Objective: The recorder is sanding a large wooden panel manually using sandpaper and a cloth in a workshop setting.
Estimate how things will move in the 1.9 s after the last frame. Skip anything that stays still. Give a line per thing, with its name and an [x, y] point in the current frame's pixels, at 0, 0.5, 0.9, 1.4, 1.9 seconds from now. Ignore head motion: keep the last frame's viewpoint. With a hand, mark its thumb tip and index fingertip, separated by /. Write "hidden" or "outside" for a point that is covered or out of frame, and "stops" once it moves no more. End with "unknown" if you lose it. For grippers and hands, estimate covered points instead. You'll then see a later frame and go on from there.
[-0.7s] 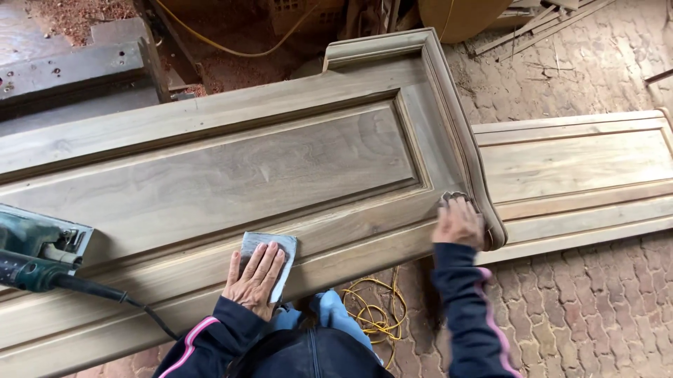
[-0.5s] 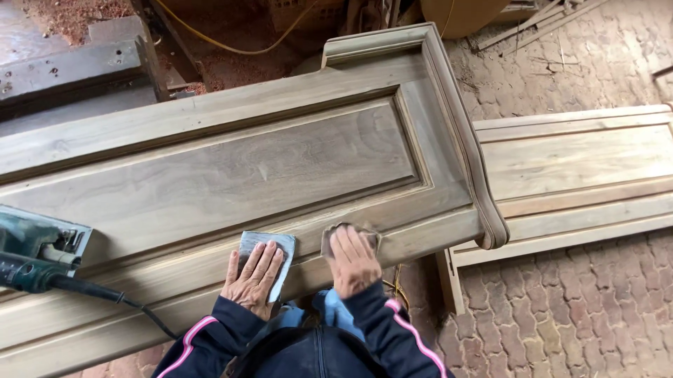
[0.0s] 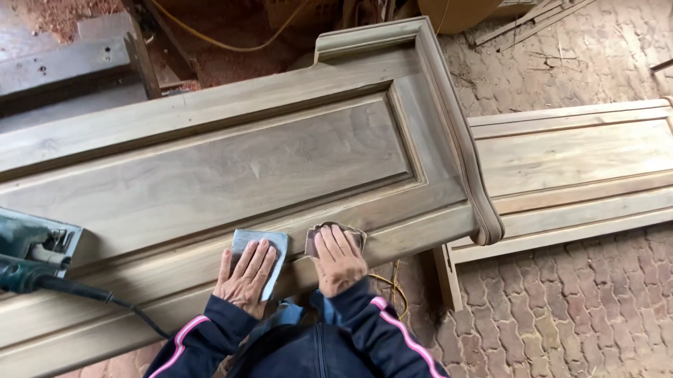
light blue sandpaper sheet: [261, 257] [257, 260] [137, 283] [126, 289] [132, 290]
dark brown sanding pad: [334, 239] [325, 245] [324, 235] [258, 251] [216, 262]
left hand: [266, 290]/[271, 248] [259, 291]/[263, 254] [165, 301]/[145, 274] [157, 305]/[133, 278] [163, 308]/[137, 277]
right hand: [435, 198]/[436, 196] [317, 256]/[327, 238] [317, 249]/[315, 252] [257, 259]/[256, 243] [214, 269]/[208, 257]

